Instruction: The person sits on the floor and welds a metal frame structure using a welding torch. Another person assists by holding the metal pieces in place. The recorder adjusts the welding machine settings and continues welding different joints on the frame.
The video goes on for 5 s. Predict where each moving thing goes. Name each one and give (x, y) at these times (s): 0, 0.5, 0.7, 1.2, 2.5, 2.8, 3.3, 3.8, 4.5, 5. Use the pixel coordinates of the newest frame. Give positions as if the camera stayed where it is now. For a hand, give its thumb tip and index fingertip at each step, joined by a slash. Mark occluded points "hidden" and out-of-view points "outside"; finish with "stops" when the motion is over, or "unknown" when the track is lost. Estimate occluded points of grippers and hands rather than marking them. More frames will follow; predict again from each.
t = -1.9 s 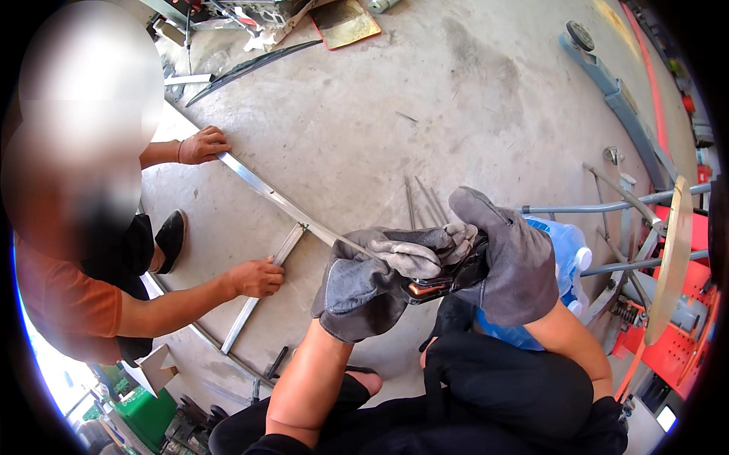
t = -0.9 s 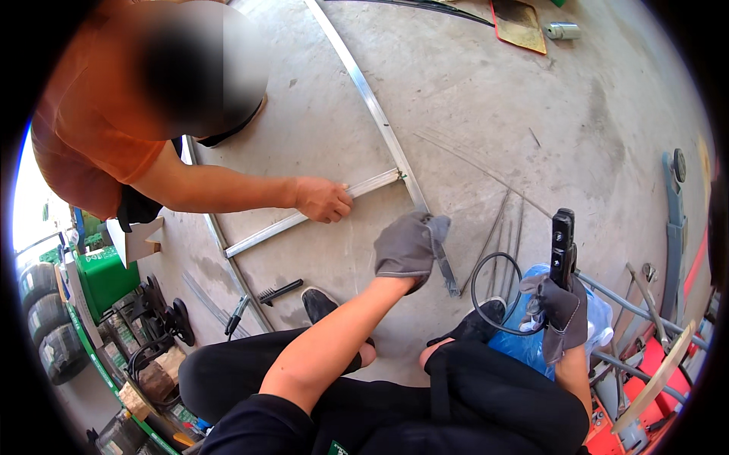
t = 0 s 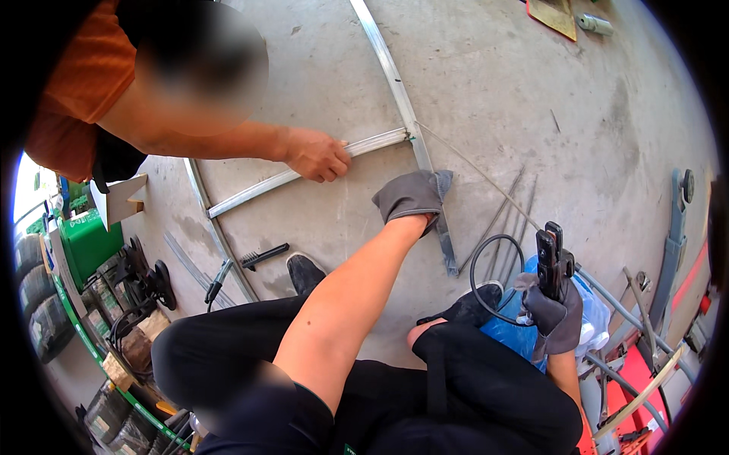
black welding electrode holder: (551, 260) (552, 263) (555, 261) (556, 256) (526, 273) (540, 261) (538, 266) (533, 260) (529, 275) (535, 287)
thin welding rod: (481, 171) (479, 176) (482, 173) (484, 169) (460, 189) (480, 183) (473, 182) (467, 179) (464, 188) (468, 191)
right hand: (529, 288)/(526, 279) (530, 292)/(526, 282) (533, 289)/(528, 280) (533, 284)/(528, 276) (528, 290)/(529, 280) (525, 288)/(529, 281) (525, 287)/(526, 281) (518, 284)/(526, 282) (517, 298)/(526, 295) (525, 308)/(531, 305)

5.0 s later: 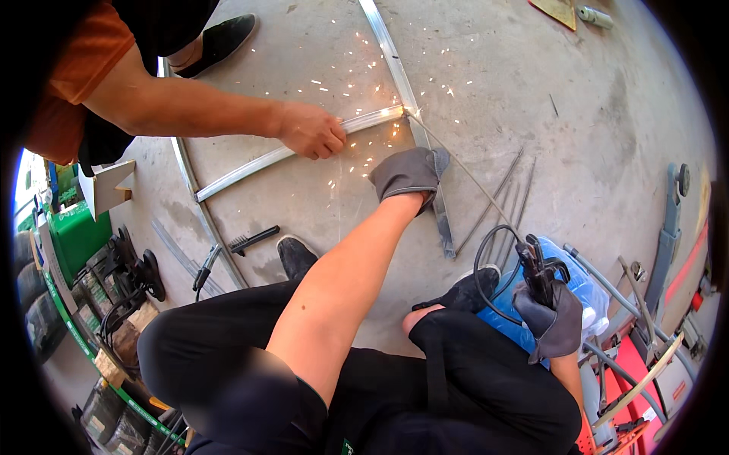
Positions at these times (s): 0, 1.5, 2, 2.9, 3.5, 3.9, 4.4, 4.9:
black welding electrode holder: (536, 271) (531, 256) (538, 253) (532, 252) (529, 257) (558, 230) (594, 200) (570, 208)
thin welding rod: (468, 172) (467, 166) (472, 150) (468, 163) (466, 165) (490, 113) (521, 134) (478, 128)
right hand: (526, 292)/(533, 289) (522, 280)/(530, 283) (529, 278)/(531, 278) (521, 278)/(527, 284) (521, 279)/(524, 285) (540, 262)/(536, 261) (581, 237)/(579, 250) (554, 249)/(548, 240)

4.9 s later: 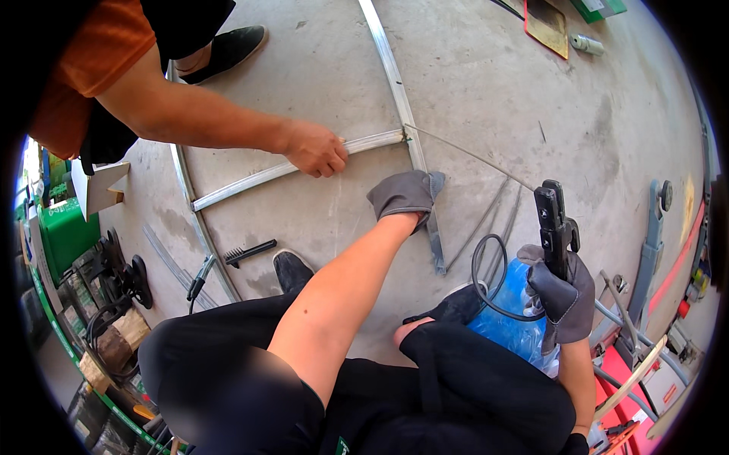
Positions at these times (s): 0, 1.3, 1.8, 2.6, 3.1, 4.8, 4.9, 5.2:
black welding electrode holder: (554, 227) (550, 214) (544, 239) (545, 253) (534, 253) (534, 258) (534, 258) (518, 274)
thin welding rod: (472, 154) (473, 151) (472, 165) (475, 165) (466, 179) (467, 178) (467, 178) (455, 188)
right hand: (539, 264)/(533, 256) (530, 243)/(519, 245) (528, 269)/(518, 269) (524, 281)/(520, 279) (519, 286)/(515, 282) (517, 286)/(513, 283) (517, 287)/(514, 283) (515, 295)/(520, 282)

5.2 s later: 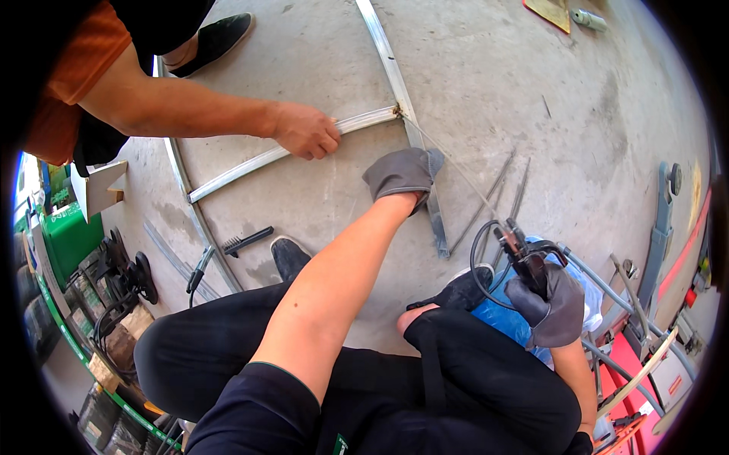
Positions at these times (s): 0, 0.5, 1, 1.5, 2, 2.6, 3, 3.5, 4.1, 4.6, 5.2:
black welding electrode holder: (524, 257) (555, 214) (546, 218) (541, 240) (538, 225) (541, 229) (541, 233) (548, 228) (543, 227) (545, 230) (535, 244)
thin welding rod: (454, 166) (474, 129) (468, 141) (468, 157) (465, 143) (466, 148) (466, 151) (469, 140) (466, 145) (466, 147) (463, 157)
right hand: (522, 280)/(526, 266) (542, 246)/(531, 245) (527, 252)/(521, 254) (524, 272)/(525, 270) (524, 259)/(520, 257) (524, 260)/(521, 260) (524, 264)/(522, 262) (530, 261)/(526, 257) (525, 259)/(521, 257) (528, 261)/(523, 259) (530, 269)/(526, 263)

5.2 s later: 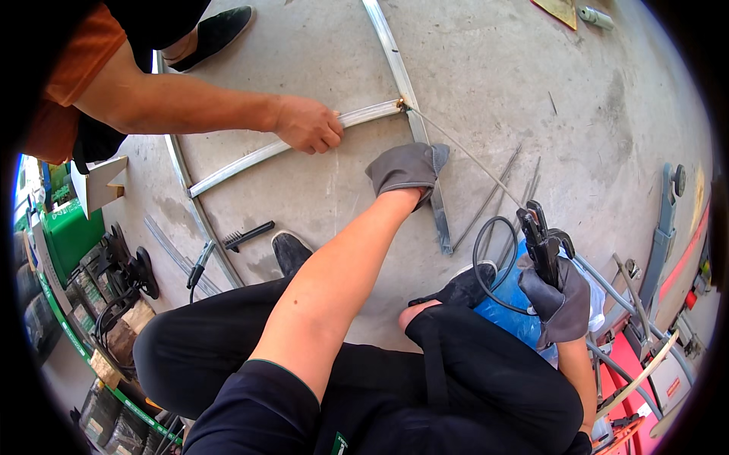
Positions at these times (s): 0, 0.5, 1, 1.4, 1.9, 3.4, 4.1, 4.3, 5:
black welding electrode holder: (540, 242) (559, 223) (547, 229) (546, 235) (567, 226) (466, 211) (426, 247) (424, 263) (423, 267)
thin welding rod: (469, 152) (473, 118) (474, 143) (474, 148) (501, 120) (269, 211) (265, 254) (237, 270) (243, 277)
left hand: (437, 153)/(423, 163) (437, 152)/(423, 163) (438, 153)/(424, 163) (433, 155)/(422, 161) (438, 153)/(425, 162) (319, 202)/(391, 174) (257, 257)/(317, 224) (248, 279)/(296, 245) (283, 279)/(304, 243)
right hand: (534, 267)/(531, 261) (536, 256)/(529, 249) (527, 259)/(523, 256) (527, 264)/(525, 262) (557, 253)/(533, 258) (463, 196)/(471, 86) (435, 231)/(420, 154) (446, 217)/(431, 152) (444, 228)/(425, 158)

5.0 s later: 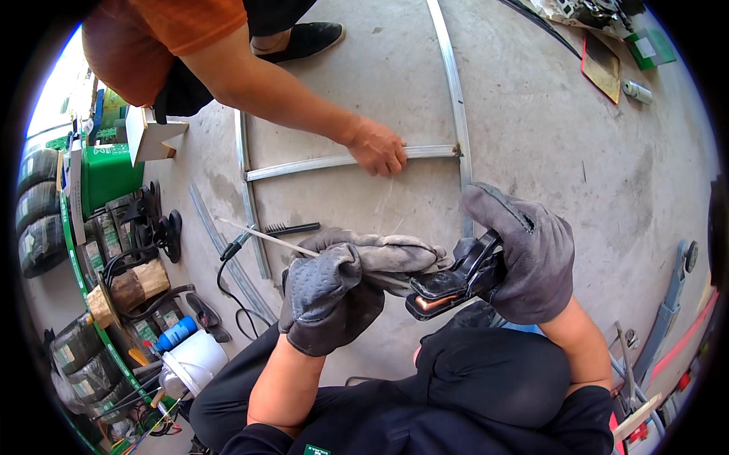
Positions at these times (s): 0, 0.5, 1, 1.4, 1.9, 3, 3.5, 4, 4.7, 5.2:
black welding electrode holder: (454, 281) (454, 281) (529, 273) (593, 265) (563, 264) (561, 272) (558, 270) (560, 272) (539, 286) (562, 267)
thin welding rod: (312, 254) (312, 259) (416, 226) (532, 175) (513, 189) (510, 188) (509, 188) (511, 193) (494, 200) (512, 184)
left hand: (350, 262)/(367, 241) (341, 266)/(384, 246) (463, 224)/(501, 226) (499, 268)/(495, 261) (459, 249)/(451, 251) (472, 212)/(465, 212) (475, 211)/(464, 212) (470, 213)/(465, 213) (470, 218)/(465, 217) (474, 212)/(463, 212)
right hand: (475, 256)/(475, 197) (457, 257)/(477, 178) (518, 304)/(529, 290) (569, 291)/(573, 304) (543, 291)/(554, 301) (544, 293)/(546, 306) (538, 294)/(546, 302) (537, 296)/(545, 303) (540, 295)/(544, 294) (536, 288)/(535, 296)

